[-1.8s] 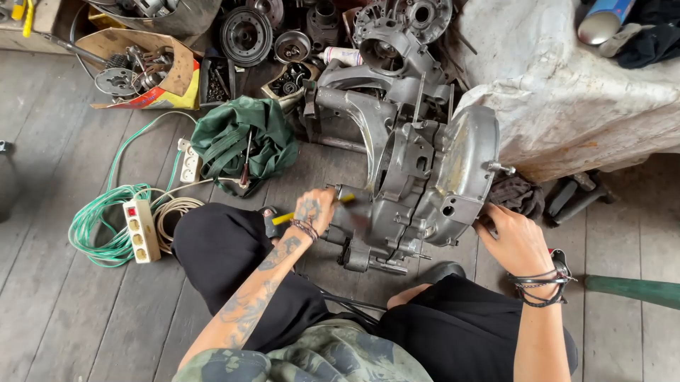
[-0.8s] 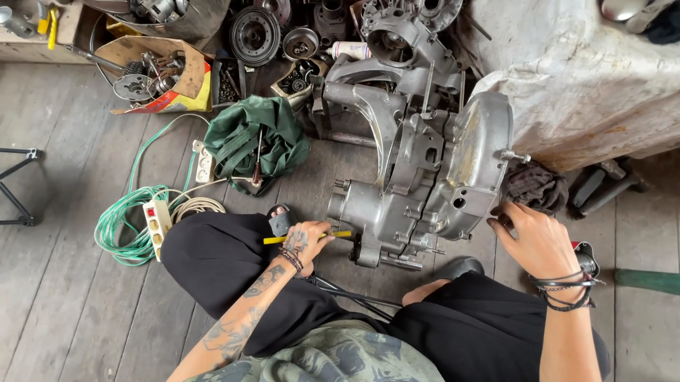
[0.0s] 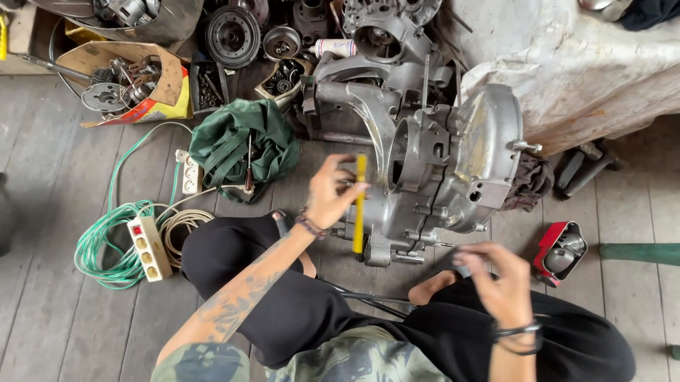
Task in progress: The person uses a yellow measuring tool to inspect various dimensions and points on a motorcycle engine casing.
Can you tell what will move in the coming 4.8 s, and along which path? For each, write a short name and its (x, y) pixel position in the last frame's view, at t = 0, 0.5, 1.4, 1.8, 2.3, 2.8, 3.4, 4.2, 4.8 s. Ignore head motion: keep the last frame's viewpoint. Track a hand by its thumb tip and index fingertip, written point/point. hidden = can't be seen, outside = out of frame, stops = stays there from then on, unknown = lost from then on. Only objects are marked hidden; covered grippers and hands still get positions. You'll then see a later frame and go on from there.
yellow long-handled brush tool: (360, 204) (403, 232) (413, 259) (400, 234) (392, 210) (391, 211) (393, 202) (387, 214) (380, 223)
left hand: (365, 187)/(353, 156) (399, 219)/(385, 184) (356, 217)/(369, 194) (343, 231)/(358, 199) (334, 228)/(340, 197) (340, 227)/(344, 197) stops
right hand: (465, 259)/(463, 250) (404, 248)/(410, 230) (417, 268)/(411, 257) (408, 247)/(401, 237) (400, 222)/(399, 215) (401, 225)/(396, 215) (404, 217)/(398, 205) (400, 230)/(392, 216) (393, 236)/(391, 233)

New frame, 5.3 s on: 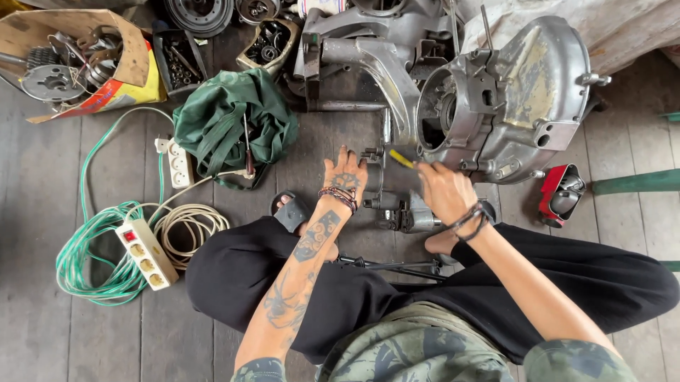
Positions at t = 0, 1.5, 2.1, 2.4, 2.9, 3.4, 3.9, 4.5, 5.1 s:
yellow long-handled brush tool: (410, 166) (378, 141) (384, 147) (386, 145) (387, 139) (392, 168) (423, 180) (407, 155) hidden
left hand: (353, 180)/(362, 161) (315, 155)/(316, 128) (319, 149)/(323, 126) (319, 149)/(324, 129) (321, 156)/(325, 134) (322, 159)/(327, 136) (325, 160)/(331, 137) (336, 171)/(332, 137) (337, 173)/(338, 141)
right hand: (423, 174)/(422, 171) (357, 150)/(359, 155) (359, 149)/(359, 155) (361, 146)/(358, 154) (363, 145)/(363, 153) (411, 176)/(403, 168) (435, 193)/(433, 185) (420, 169)/(415, 163) (383, 135)/(383, 141)

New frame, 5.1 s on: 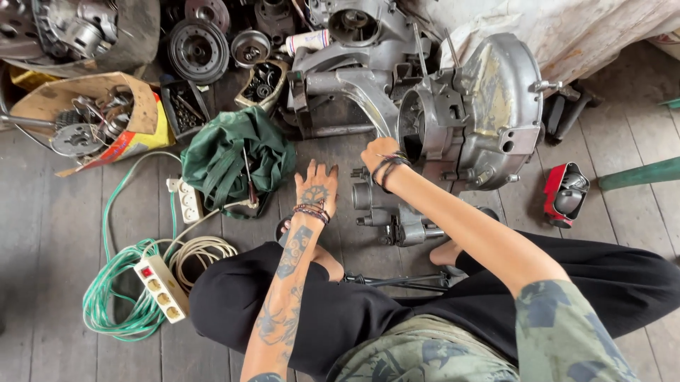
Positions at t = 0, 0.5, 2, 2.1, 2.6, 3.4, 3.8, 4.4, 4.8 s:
yellow long-handled brush tool: hidden hidden (415, 224) (410, 217) (416, 232) (435, 229) (424, 229) (432, 230) (426, 246)
left hand: (335, 197)/(333, 167) (331, 198)/(331, 168) (357, 213)/(360, 165) (356, 212)/(361, 164) (351, 211)/(360, 162) (347, 209)/(358, 165) (346, 208)/(358, 165) (342, 206)/(357, 168) (347, 201)/(354, 163)
right hand: (376, 156)/(378, 162) (382, 152)/(382, 156) (419, 230)/(416, 226) (415, 226)/(413, 222) (422, 238)/(418, 233) (442, 234)/(437, 230) (428, 235)/(426, 229) (439, 237)/(435, 230) (432, 252)/(431, 249)

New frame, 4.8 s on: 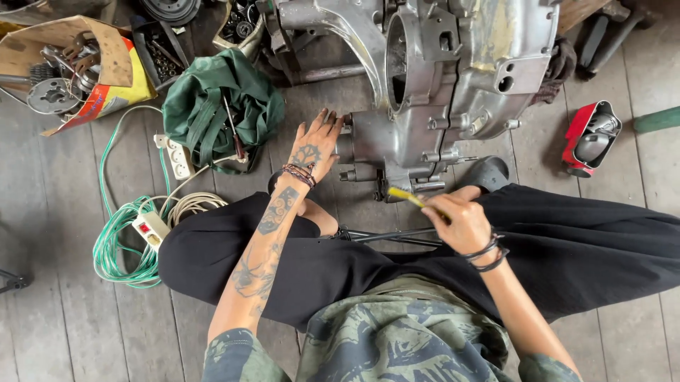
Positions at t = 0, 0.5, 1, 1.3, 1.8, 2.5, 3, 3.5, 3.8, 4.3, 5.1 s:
yellow long-handled brush tool: (419, 204) (417, 217) (430, 196) (441, 183) (389, 113) (383, 135) (386, 166) (371, 156) (345, 156) (319, 148) (334, 163)
left hand: (336, 157)/(340, 115) (336, 157)/(339, 117) (336, 156)/(341, 116) (342, 155)/(344, 124) (386, 128)/(393, 131) (395, 133)/(386, 134) (395, 166)/(384, 169) (379, 156)/(371, 159) (351, 159)/(339, 157) (320, 151)/(314, 157) (330, 168)/(326, 176)
right hand: (424, 209)/(423, 206) (423, 221)/(427, 222) (439, 206)/(439, 198) (441, 194)/(444, 188) (412, 221)/(425, 178) (433, 222)/(431, 199) (411, 215)/(415, 207) (413, 217)/(413, 204) (412, 221)/(411, 210) (404, 217)/(402, 208) (404, 216)/(399, 208)

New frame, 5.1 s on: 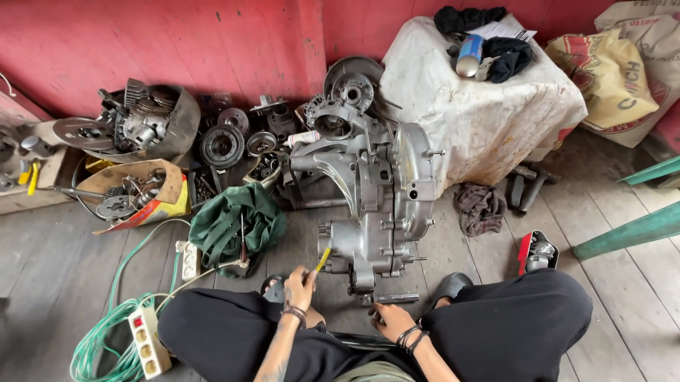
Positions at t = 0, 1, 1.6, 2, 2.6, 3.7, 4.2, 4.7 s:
yellow long-handled brush tool: (317, 270) (298, 272) (313, 282) (316, 278) (313, 273) (371, 250) (374, 260) (360, 257)
left hand: (313, 274)/(310, 280) (306, 271)/(301, 272) (322, 281)/(317, 281) (328, 278)/(320, 278) (324, 272)/(316, 272) (374, 251)/(361, 228) (326, 257)/(330, 214) (326, 266)/(334, 235)
right hand: (375, 322)/(371, 314) (378, 332)/(375, 324) (378, 331)/(376, 324) (377, 329)/(376, 322) (378, 329)/(377, 322) (378, 262)/(387, 235) (383, 268)/(380, 260) (378, 270)/(368, 260)

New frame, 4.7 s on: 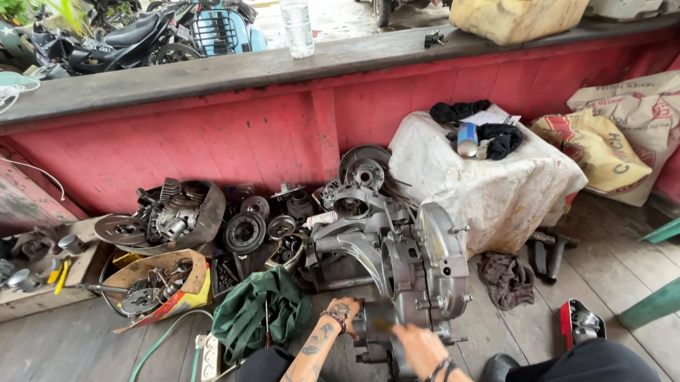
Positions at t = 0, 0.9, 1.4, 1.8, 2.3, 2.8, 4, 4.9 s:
yellow long-handled brush tool: (389, 329) (387, 335) (384, 347) (414, 336) (420, 323) (419, 357) (466, 280) (493, 255)
left hand: (353, 340)/(359, 306) (351, 340)/(359, 304) (357, 341)/(361, 301) (354, 342)/(358, 302) (361, 352)/(361, 300) (364, 354)/(361, 298) (437, 263)/(434, 250) (445, 297)/(426, 237)
right hand: (410, 343)/(397, 332) (404, 348)/(392, 332) (399, 355)/(391, 349) (421, 343)/(416, 336) (422, 332)/(421, 324) (420, 367)/(419, 353) (476, 284)/(473, 282) (484, 250)/(483, 256)

